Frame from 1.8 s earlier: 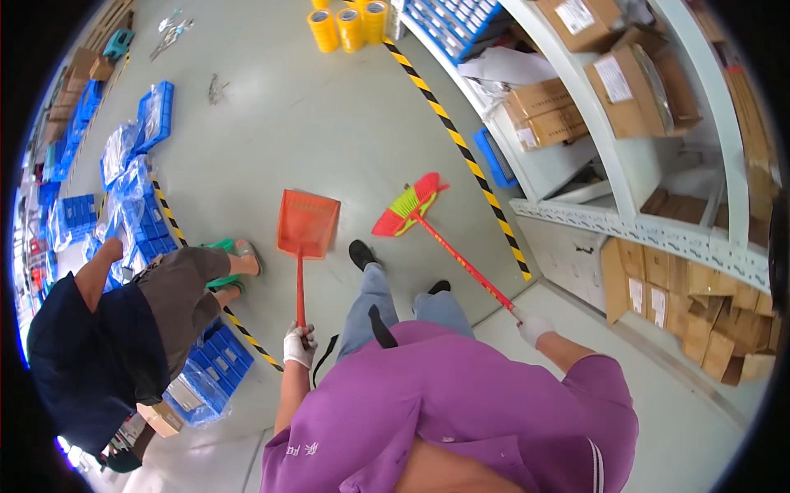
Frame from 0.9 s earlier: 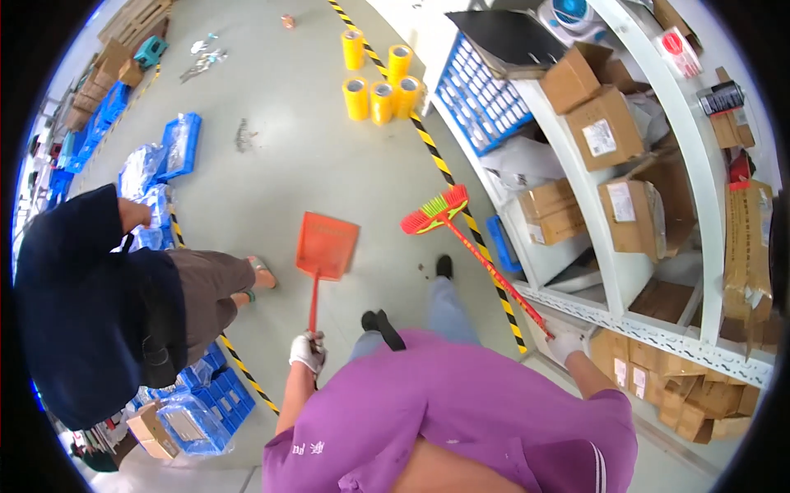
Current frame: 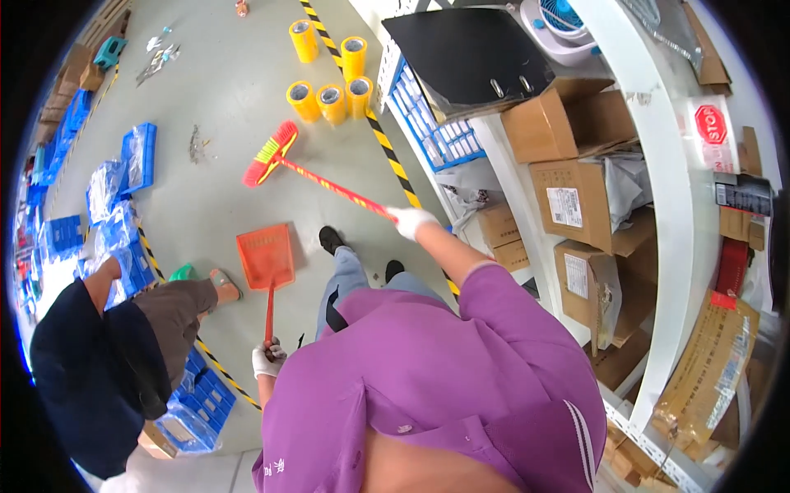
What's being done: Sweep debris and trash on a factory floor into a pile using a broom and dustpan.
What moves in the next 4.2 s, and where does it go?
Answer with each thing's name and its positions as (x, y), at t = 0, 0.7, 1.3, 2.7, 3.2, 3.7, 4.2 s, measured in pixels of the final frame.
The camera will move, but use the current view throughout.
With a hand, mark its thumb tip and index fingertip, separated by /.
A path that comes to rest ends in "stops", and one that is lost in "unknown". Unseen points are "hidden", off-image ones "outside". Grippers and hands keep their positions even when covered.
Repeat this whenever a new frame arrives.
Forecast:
red broom with green and red bristles: (321, 181) (408, 188) (298, 177) (232, 134) (171, 113) (165, 121) (137, 64)
orange long-handled dustpan: (268, 267) (251, 240) (244, 261) (170, 234) (171, 255) (198, 263) (158, 226)
clump of gray dust and debris: (199, 145) (199, 145) (199, 145) (199, 145) (199, 145) (199, 145) (180, 128)
left hand: (268, 343)/(270, 340) (242, 320)/(243, 318) (253, 330)/(254, 328) (184, 304)/(185, 302) (200, 302)/(202, 301) (228, 293)/(227, 291) (181, 269)/(183, 266)
right hand: (398, 222)/(390, 212) (480, 263)/(470, 243) (378, 205)/(365, 198) (275, 158)/(273, 148) (225, 51)/(216, 63) (169, 90)/(174, 88) (146, 26)/(147, 35)

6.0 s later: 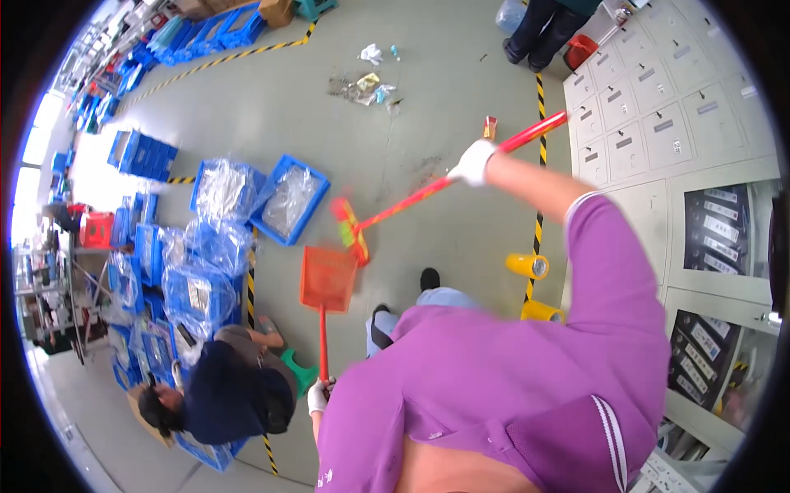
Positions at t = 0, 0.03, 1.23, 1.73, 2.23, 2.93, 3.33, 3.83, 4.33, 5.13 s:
red broom with green and red bristles: (413, 198) (409, 203) (459, 342) (469, 234) (518, 302) (512, 150) (543, 157) (582, 229) (535, 256) (574, 243)
orange long-handled dustpan: (327, 287) (324, 286) (367, 236) (379, 245) (390, 237) (421, 173) (437, 146) (417, 153) (425, 156) (453, 130)
small red and orange drink bottle: (490, 127) (490, 127) (490, 127) (490, 127) (490, 127) (490, 127) (524, 154) (576, 191) (564, 195) (564, 195)
clump of gray dust and debris: (427, 171) (427, 171) (427, 171) (417, 170) (430, 138) stops
left hand: (324, 379)/(330, 381) (321, 377)/(327, 379) (298, 291)/(301, 293) (308, 310)/(313, 308) (330, 279)/(335, 278) (359, 192)/(354, 195) (367, 141)/(364, 146) (361, 160)/(363, 164) (365, 183)/(368, 184) (407, 167)/(410, 168)
right hand: (468, 177)/(459, 181) (458, 183)/(451, 186) (480, 425)/(479, 418) (478, 271)/(474, 278) (525, 384)/(524, 367) (517, 220)/(513, 209) (529, 199)/(527, 194) (557, 318)/(561, 305) (540, 333)/(536, 318) (595, 316)/(592, 305)

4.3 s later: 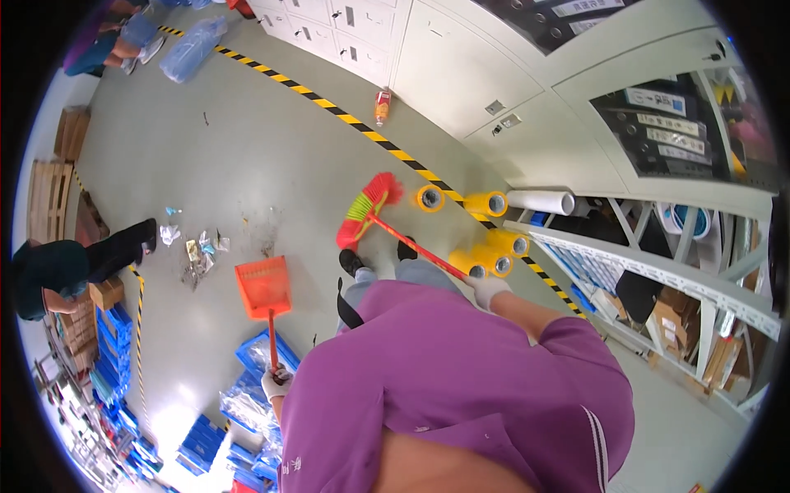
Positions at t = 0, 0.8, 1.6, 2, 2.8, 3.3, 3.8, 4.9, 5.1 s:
red broom with green and red bristles: (405, 242) (421, 174) (337, 85) (280, 67) (260, 36) (194, 60) (214, 19) (181, 25) (197, 19)
orange long-handled dustpan: (265, 296) (247, 281) (196, 199) (195, 192) (167, 164) (173, 163) (174, 160) (169, 157) (168, 151)
left hand: (273, 369)/(274, 365) (268, 350)/(269, 344) (197, 249)/(197, 246) (196, 211)/(196, 209) (156, 177)/(157, 173) (156, 166)/(156, 164) (153, 162)/(158, 159) (153, 161)/(155, 158) (150, 154)/(152, 151)
right hand: (479, 291)/(464, 279) (513, 203)/(502, 194) (432, 72)/(424, 68) (354, 53)/(356, 54) outside/(327, 2) (234, 42)/(234, 46) (250, 6)/(247, 10) (200, 15)/(199, 18) (210, 19)/(211, 19)

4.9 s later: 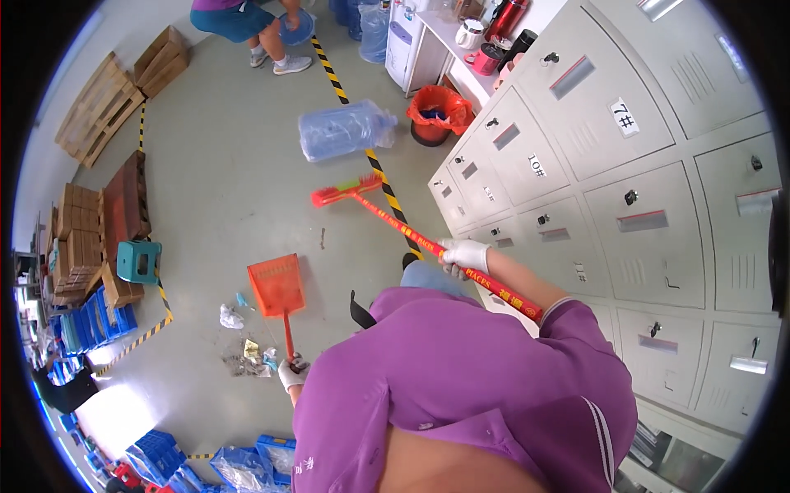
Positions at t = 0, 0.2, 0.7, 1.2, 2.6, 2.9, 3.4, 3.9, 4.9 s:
red broom with green and red bristles: (401, 228) (413, 203) (388, 161) (342, 67) (291, 43) (278, 44) (242, 60) (223, 59) (243, 113)
orange long-handled dustpan: (279, 293) (280, 284) (274, 266) (251, 224) (252, 208) (251, 207) (261, 216) stops
left hand: (289, 357)/(293, 355) (285, 344)/(289, 342) (265, 314)/(269, 310) (241, 272)/(245, 268) (216, 265)/(214, 270) (219, 263)/(215, 271) (211, 118)/(191, 113) (185, 76)/(187, 71) (184, 100)/(179, 102)
right hand: (440, 262)/(432, 252) (434, 240)/(431, 233) (444, 185)/(425, 182) (404, 80)/(386, 80) (299, 41)/(304, 42) (290, 40)/(291, 44) (238, 60)/(241, 64) (332, 107)/(336, 111) (399, 122)/(398, 121)

